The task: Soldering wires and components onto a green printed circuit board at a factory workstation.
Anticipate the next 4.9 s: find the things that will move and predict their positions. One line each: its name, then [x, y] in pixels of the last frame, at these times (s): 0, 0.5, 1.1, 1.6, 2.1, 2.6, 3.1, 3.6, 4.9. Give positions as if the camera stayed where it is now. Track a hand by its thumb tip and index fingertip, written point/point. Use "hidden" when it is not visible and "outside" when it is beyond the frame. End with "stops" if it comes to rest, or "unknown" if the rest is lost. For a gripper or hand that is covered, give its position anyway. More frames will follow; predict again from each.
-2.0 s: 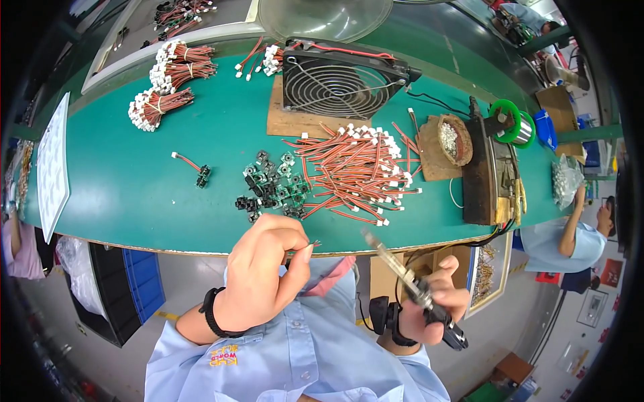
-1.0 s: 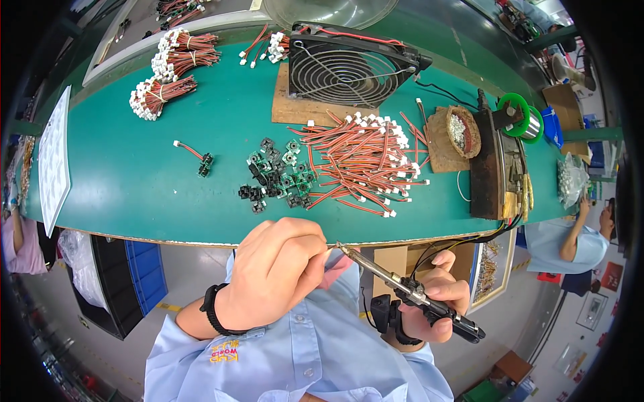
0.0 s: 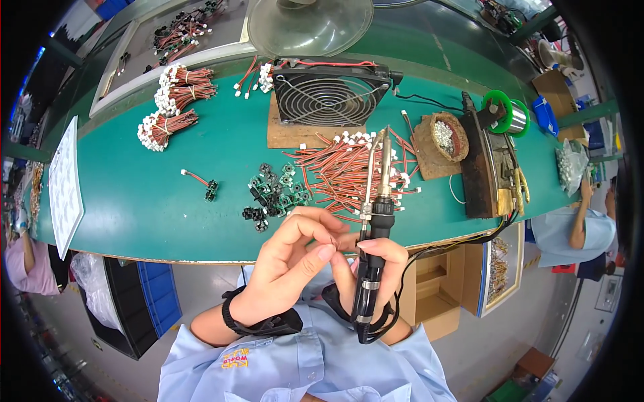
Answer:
black soldering iron: [378, 226] [384, 230] [394, 230] [395, 234] [384, 232] stops
red-black wire with white connector: [337, 244] [339, 250] [355, 247] [352, 267] [343, 268] [344, 266] [348, 267] [347, 268] [354, 275]
small green circuit board with lead: [211, 190] [211, 190] [194, 194] [320, 259] [307, 252] [308, 256] [311, 256] [307, 257] [324, 261]
left hand: [331, 252]/[330, 242] [324, 258]/[322, 250] [197, 202]/[189, 190] [310, 258]/[324, 246] [311, 273]/[323, 264] [310, 274]/[321, 263] [307, 272]/[319, 263] [304, 270]/[312, 266] [309, 259]/[323, 236]
right hand: [330, 254]/[360, 243] [339, 257]/[370, 242] [349, 251]/[381, 231] [346, 269]/[387, 240] [339, 270]/[371, 245] [341, 268]/[375, 245] [340, 265]/[376, 251] [340, 268]/[376, 256] [330, 280]/[376, 256]

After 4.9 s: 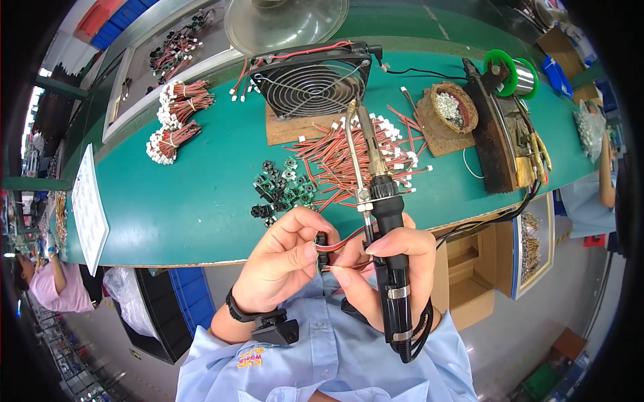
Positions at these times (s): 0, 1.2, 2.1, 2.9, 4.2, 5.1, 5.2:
black soldering iron: [387, 216] [383, 218] [375, 214] [373, 211] [363, 276] stops
red-black wire with white connector: [354, 265] [357, 268] [358, 264] [358, 259] [312, 191] stops
small green circuit board with lead: [322, 252] [324, 250] [324, 248] [326, 247] [274, 203] [278, 205] [278, 205]
left hand: [307, 251]/[323, 227] [307, 251]/[315, 226] [305, 250]/[315, 225] [308, 248]/[316, 226] [282, 207]/[279, 200] unknown
right hand: [333, 272]/[374, 243] [330, 272]/[371, 251] [326, 276]/[363, 252] [332, 269]/[364, 240] [356, 304]/[364, 278] stops

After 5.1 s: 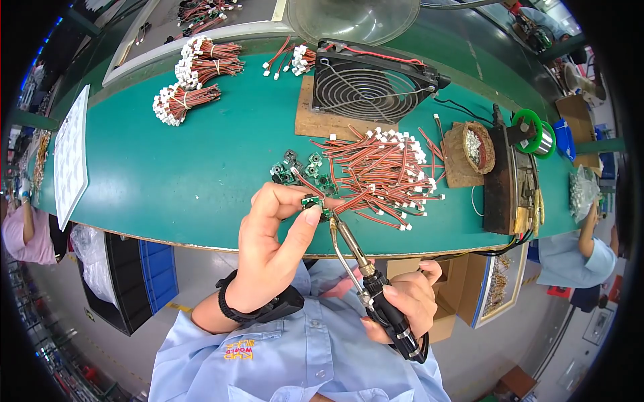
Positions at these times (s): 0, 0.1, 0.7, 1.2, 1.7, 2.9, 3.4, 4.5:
black soldering iron: [373, 286] [373, 286] [374, 289] [478, 237] [462, 253] [394, 241] [390, 243] [418, 239]
red-black wire with white connector: [352, 201] [352, 202] [353, 200] [337, 206] [228, 160] [213, 150] stops
small green circuit board with lead: [315, 206] [316, 207] [316, 205] [287, 205] [196, 172] [184, 168] stops
red-black wire with white connector: hidden hidden hidden hidden hidden [357, 256] [365, 270] [388, 256]
right hand: [356, 312]/[380, 289] [357, 312]/[380, 290] [356, 317]/[380, 296] [462, 240]/[488, 228] [447, 249]/[470, 235] [357, 262]/[373, 260] [361, 275]/[372, 266] [375, 259]/[409, 250]

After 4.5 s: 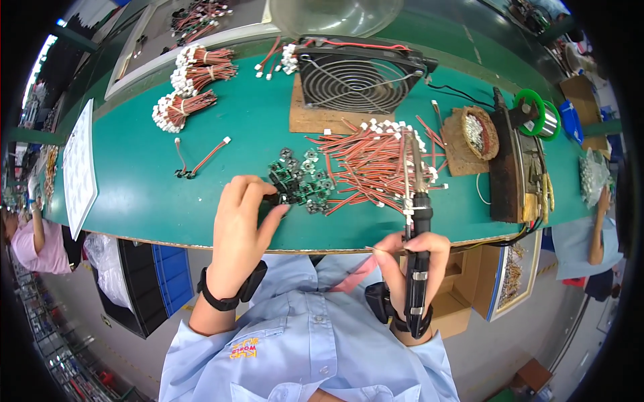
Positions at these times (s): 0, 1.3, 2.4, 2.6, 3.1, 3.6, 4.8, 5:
black soldering iron: [419, 231] [405, 223] [405, 220] [405, 220] [402, 220] [409, 222] [372, 285] [372, 285]
red-black wire with white connector: [387, 250] [373, 271] [374, 270] [375, 269] [375, 269] [381, 267] [345, 198] [345, 197]
small green circuit board: [274, 199] [338, 264] [341, 262] [341, 262] [343, 263] [344, 267] [309, 211] [309, 210]
left hand: [270, 200]/[267, 191] [325, 252]/[347, 245] [326, 256]/[346, 239] [325, 258]/[345, 243] [327, 260]/[343, 243] [337, 267]/[336, 250] [312, 217]/[302, 208] [313, 216]/[303, 208]
right hand: [375, 254]/[408, 243] [348, 271]/[392, 251] [350, 268]/[391, 249] [347, 269]/[388, 248] [349, 271]/[390, 248] [351, 271]/[388, 252] [360, 311]/[371, 295] [361, 311]/[372, 294]

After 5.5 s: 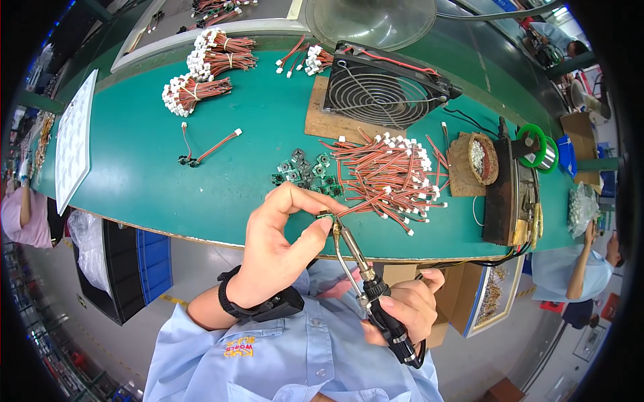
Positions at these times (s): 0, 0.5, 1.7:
black soldering iron: [374, 291] [370, 290] [406, 221]
red-black wire with white connector: [360, 206] [362, 203] [288, 181]
small green circuit board: [326, 216] [323, 215] [251, 214]
left hand: [324, 222]/[319, 215] [323, 221]/[315, 213] [243, 216]/[233, 209]
right hand: [358, 317]/[375, 300] [355, 318]/[372, 303] [388, 232]/[397, 229]

